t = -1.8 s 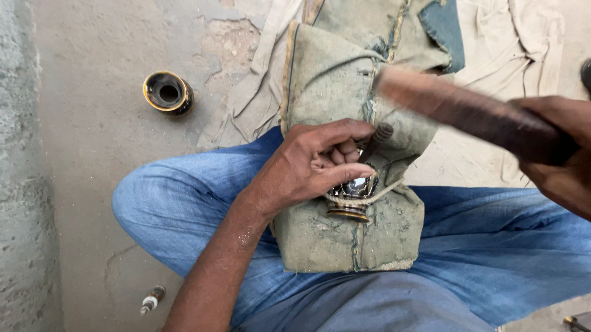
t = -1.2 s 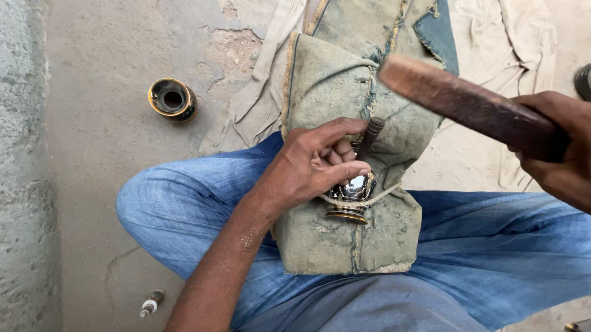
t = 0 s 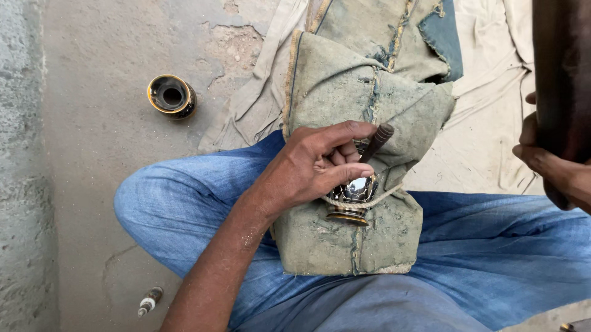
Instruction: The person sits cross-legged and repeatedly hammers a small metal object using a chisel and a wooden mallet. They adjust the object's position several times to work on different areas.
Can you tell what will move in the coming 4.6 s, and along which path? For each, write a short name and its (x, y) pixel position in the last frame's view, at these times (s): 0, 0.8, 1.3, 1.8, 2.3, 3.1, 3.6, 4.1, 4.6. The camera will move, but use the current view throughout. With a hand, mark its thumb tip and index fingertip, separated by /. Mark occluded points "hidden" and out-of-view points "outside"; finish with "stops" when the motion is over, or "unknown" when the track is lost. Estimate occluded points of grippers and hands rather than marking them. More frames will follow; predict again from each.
dark wooden mallet stick: (563, 83) (518, 92) (540, 83) (473, 126) (515, 78) hidden hidden hidden (477, 134)
small metal chisel: (374, 145) (375, 145) (376, 144) (371, 143) (369, 141) (279, 149) (235, 153) outside (337, 128)
left hand: (370, 175)/(377, 129) (371, 174)/(378, 129) (372, 175)/(378, 128) (367, 173)/(374, 126) (367, 171)/(372, 126) (354, 168)/(354, 131) (262, 168)/(248, 154) unknown
right hand: (511, 154)/(518, 133) (532, 154)/(516, 124) (509, 150)/(521, 111) (511, 155)/(511, 121) (511, 143)/(509, 108) unknown

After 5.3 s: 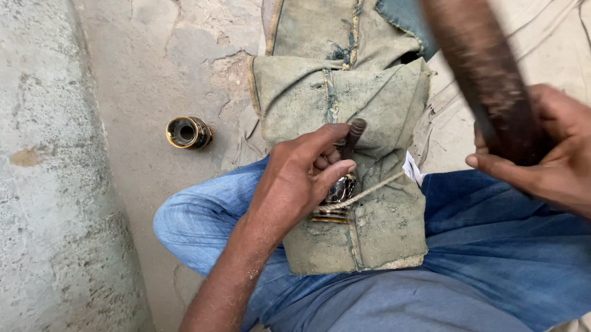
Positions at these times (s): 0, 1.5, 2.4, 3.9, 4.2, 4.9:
dark wooden mallet stick: (489, 78) (456, 126) (488, 59) (473, 117) (512, 72) (553, 81)
right hand: (477, 161)/(489, 119) (491, 157)/(470, 104) (486, 138)/(476, 81) (505, 161)/(497, 107) (509, 143)/(510, 100) (488, 135)/(507, 130)

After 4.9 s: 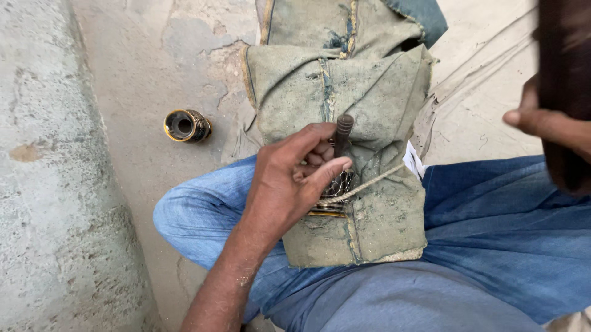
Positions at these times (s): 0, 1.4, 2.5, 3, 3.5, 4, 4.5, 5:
dark wooden mallet stick: (565, 65) (453, 74) (516, 44) (450, 83) (460, 97) (517, 47) (514, 53) (574, 53)
right hand: (494, 123)/(514, 118) (490, 116)/(477, 63) (493, 119)/(490, 60) (497, 126)/(482, 67) (494, 121)/(474, 63) (498, 122)/(483, 77) (498, 120)/(475, 71) (501, 126)/(486, 69)

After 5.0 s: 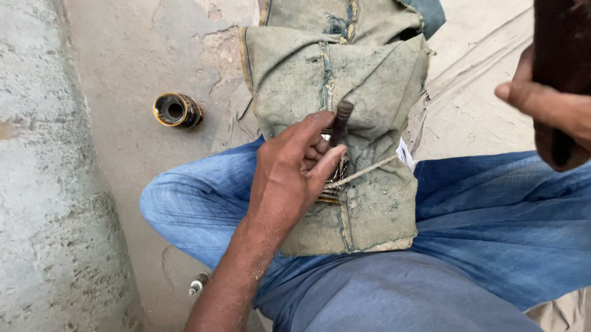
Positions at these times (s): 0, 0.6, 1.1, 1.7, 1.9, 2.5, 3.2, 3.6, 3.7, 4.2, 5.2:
dark wooden mallet stick: (563, 51) (495, 64) (498, 56) (495, 55) (499, 53) (524, 25) outside outside outside (440, 218) (430, 247)
small metal chisel: (339, 126) hidden hidden hidden hidden (321, 105) (322, 104) (326, 103) (327, 103) (275, 155) (311, 176)
left hand: (343, 152)/(332, 115) (282, 238)/(265, 217) (287, 264)/(273, 246) (283, 233)/(271, 213) (277, 232)/(265, 209) (330, 129)/(322, 100) (333, 126)/(324, 93) (334, 127)/(326, 95) (337, 128)/(327, 94) (294, 162)/(291, 141) (338, 195)/(322, 154)
right hand: (491, 121)/(480, 64) (461, 112)/(469, 80) (461, 95)/(473, 65) (453, 95)/(467, 71) (455, 93)/(468, 69) (478, 118)/(491, 55) (499, 62)/outside (493, 39)/outside (494, 44)/outside (451, 259)/(449, 219) (370, 166)/(346, 133)

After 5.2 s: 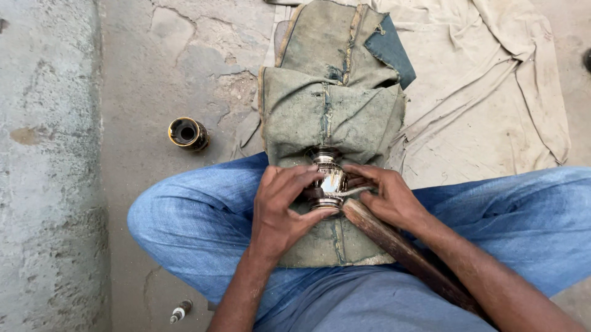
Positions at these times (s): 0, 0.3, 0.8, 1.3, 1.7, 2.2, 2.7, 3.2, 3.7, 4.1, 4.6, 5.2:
dark wooden mallet stick: (411, 258) (411, 258) (411, 258) (411, 258) (411, 258) (423, 244) (456, 88) (424, 82) (421, 95) (428, 104) (474, 69) (489, 109)
small metal chisel: (309, 195) (309, 219) (293, 211) (290, 198) (275, 184) (312, 136) (325, 133) (335, 135) (337, 135) (337, 135) (338, 136) (328, 146)
left hand: (332, 213)/(320, 175) (313, 218)/(318, 199) (316, 217)/(301, 172) (320, 219)/(300, 169) (282, 199)/(280, 175) (321, 157)/(316, 133) (332, 157)/(330, 130) (336, 161)/(335, 128) (337, 162)/(335, 127) (337, 162)/(336, 128) (337, 163)/(336, 126) (337, 170)/(326, 140)
right hand: (359, 193)/(339, 164) (368, 196)/(340, 163) (367, 193)/(344, 157) (363, 193)/(342, 161) (361, 195)/(355, 168) (426, 284)/(427, 263) (460, 153)/(463, 128) (468, 117)/(452, 97) (469, 122)/(456, 97) (478, 121)/(464, 90) (481, 120)/(466, 92) (463, 141)/(471, 118)

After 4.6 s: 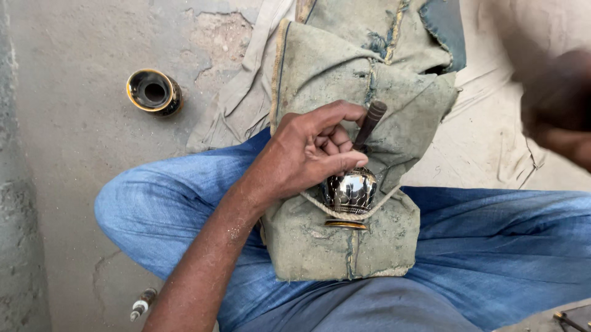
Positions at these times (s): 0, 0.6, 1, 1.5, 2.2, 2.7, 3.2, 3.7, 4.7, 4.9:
dark wooden mallet stick: (540, 69) (545, 123) (555, 155) (469, 119) (451, 128) (460, 116) (479, 122) (574, 117) (468, 97) (474, 72)
small metal chisel: (367, 128) (360, 143) (355, 159) (349, 153) (346, 154) (348, 154) (350, 161) (324, 132) (356, 124) (357, 124)
left hand: (361, 162)/(365, 115) (367, 175)/(357, 135) (363, 187)/(353, 152) (357, 181)/(342, 143) (355, 181)/(340, 143) (355, 182)/(341, 144) (356, 186)/(346, 147) (340, 157)/(329, 125) (358, 155)/(357, 116) (358, 157)/(357, 117)
right hand: (514, 127)/(506, 91) (492, 149)/(502, 122) (496, 198)/(511, 148) (503, 147)/(494, 98) (497, 154)/(469, 109) (494, 150)/(491, 96) (496, 165)/(495, 113) (513, 158)/(528, 103) (508, 125)/(487, 69) (499, 129)/(480, 68)

